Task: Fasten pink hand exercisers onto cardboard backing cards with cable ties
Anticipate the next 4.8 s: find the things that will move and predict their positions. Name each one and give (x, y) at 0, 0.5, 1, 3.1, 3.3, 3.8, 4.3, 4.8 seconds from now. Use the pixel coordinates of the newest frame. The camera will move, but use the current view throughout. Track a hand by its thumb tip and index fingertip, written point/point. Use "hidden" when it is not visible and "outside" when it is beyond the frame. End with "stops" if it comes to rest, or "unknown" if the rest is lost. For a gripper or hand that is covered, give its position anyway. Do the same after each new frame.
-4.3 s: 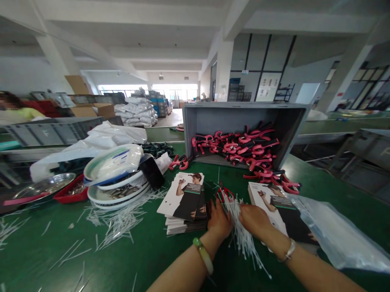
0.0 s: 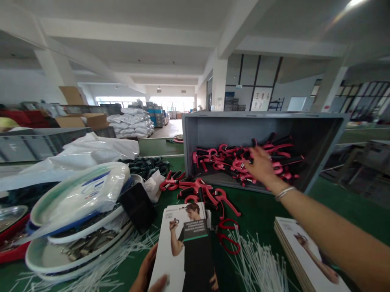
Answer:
grey plastic crate: (259, 150) (256, 151) (269, 142) (251, 139) (258, 144) (252, 151) stops
pile of pink hand exercisers: (247, 163) (246, 164) (253, 165) (241, 187) (241, 187) (241, 187) (239, 186) (233, 187)
right hand: (243, 161)/(248, 149) (275, 116)/(290, 115) (303, 134)/(325, 126) (283, 132)/(297, 124) (267, 121)/(283, 115) (290, 160)/(300, 163) (262, 177)/(259, 186) (220, 176)/(224, 175)

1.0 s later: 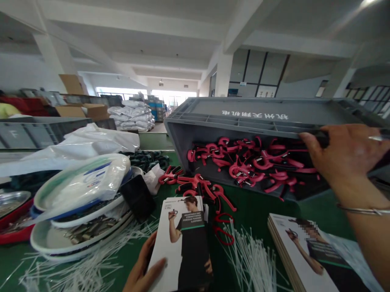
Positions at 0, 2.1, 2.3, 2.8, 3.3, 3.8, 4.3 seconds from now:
grey plastic crate: (268, 142) (251, 138) (258, 143) (251, 150) stops
stack of printed backing cards: (182, 245) (172, 248) (173, 247) (173, 245) (176, 243) (167, 254) (153, 275)
pile of pink hand exercisers: (251, 164) (238, 184) (238, 184) (238, 184) (236, 183) (230, 184) (229, 185)
right hand: (302, 135)/(324, 128) (283, 133)/(297, 125) (268, 121)/(284, 116) (288, 161)/(297, 163) (259, 176)/(256, 184) (219, 173)/(222, 172) (276, 215)/(276, 205)

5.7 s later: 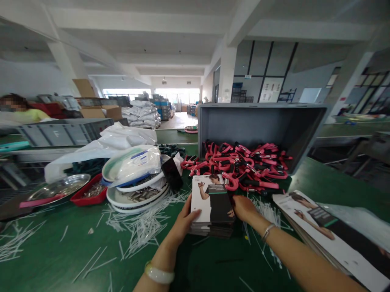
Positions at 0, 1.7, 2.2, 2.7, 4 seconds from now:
stack of printed backing cards: (211, 204) (230, 246) stops
printed backing card: hidden (216, 202) (215, 202) (209, 211) (204, 212)
white cable tie: hidden hidden (271, 210) (234, 223) (224, 236)
left hand: (199, 209)/(194, 193) (202, 208)/(193, 209) (201, 205)/(196, 205) (209, 215)/(200, 202) (203, 219)/(199, 207)
right hand: (236, 203)/(233, 204) (274, 227)/(273, 226) (269, 206)/(268, 211) (240, 197)/(240, 199) (233, 238)/(228, 237)

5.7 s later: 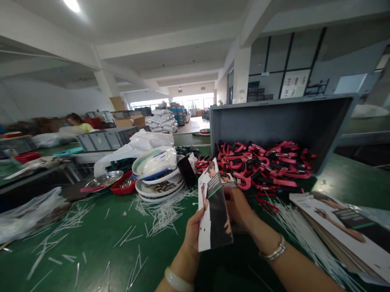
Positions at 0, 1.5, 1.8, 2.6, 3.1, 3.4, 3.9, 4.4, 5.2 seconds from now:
printed backing card: (214, 206) (224, 205) (222, 205) (222, 209) (225, 207) (222, 211) (220, 211) (219, 212) (222, 204)
white cable tie: (203, 197) (213, 204) (219, 207) hidden hidden hidden hidden hidden (228, 183)
white cable tie: hidden hidden hidden hidden (261, 202) (240, 215) (242, 223) (241, 222) (237, 206)
left hand: (207, 208)/(213, 210) (214, 209)/(214, 204) (221, 208)/(220, 205) (215, 211)/(211, 196) (213, 220)/(207, 199) (209, 224)/(209, 198) (207, 221)/(209, 197) (206, 219)/(209, 197) (221, 218)/(220, 216)
right hand: (215, 197)/(211, 201) (232, 191)/(227, 188) (228, 203)/(221, 198) (273, 231)/(269, 229) (257, 201)/(259, 205) (233, 218)/(229, 216) (234, 219)/(225, 220) (231, 222)/(225, 227) (228, 208)/(231, 212)

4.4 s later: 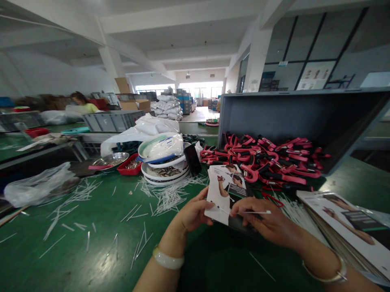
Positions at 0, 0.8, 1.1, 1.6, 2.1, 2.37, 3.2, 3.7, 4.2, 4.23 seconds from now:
printed backing card: (228, 200) (231, 194) (231, 197) (233, 190) (234, 183) (230, 190) (226, 189) (227, 192) (227, 188) (227, 189)
white cable tie: (252, 213) (247, 196) (236, 205) (229, 202) (234, 198) (235, 202) (221, 193) hidden hidden hidden
left hand: (214, 205)/(216, 185) (229, 207)/(227, 204) (222, 202)/(226, 203) (220, 191)/(220, 194) (232, 194)/(237, 196) (234, 199)/(239, 203) (225, 201)/(224, 197) (212, 197)/(211, 199) (216, 195)/(209, 185) (216, 195)/(210, 185)
right hand: (242, 212)/(235, 216) (237, 198)/(239, 202) (237, 199)/(237, 205) (237, 210)/(235, 198) (244, 203)/(239, 187) (243, 207)/(237, 191) (235, 210)/(227, 201) (226, 213)/(219, 202) (227, 209)/(226, 195) (230, 205)/(228, 193)

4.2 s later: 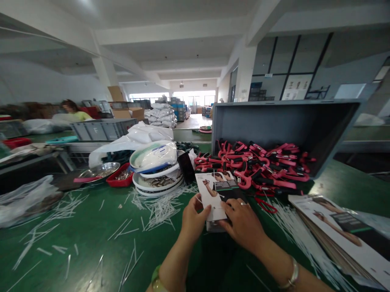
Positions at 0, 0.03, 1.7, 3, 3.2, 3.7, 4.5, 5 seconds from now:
printed backing card: (221, 196) (221, 197) (227, 199) (235, 198) stops
pink and black hand exerciser: hidden hidden (226, 196) (232, 201) (232, 202) (232, 202) (232, 202) (231, 198)
left hand: (210, 204)/(203, 194) (210, 205)/(204, 194) (208, 189)/(206, 183) (226, 187)/(231, 188) (226, 187)/(232, 188) (225, 188)/(231, 187) (230, 184)/(232, 185) (226, 195)/(225, 189)
right hand: (222, 219)/(220, 204) (224, 214)/(222, 201) (231, 200)/(224, 194) (229, 189)/(230, 196) (229, 189)/(230, 195) (228, 189)/(231, 196) (231, 189)/(229, 189) (229, 184)/(229, 189)

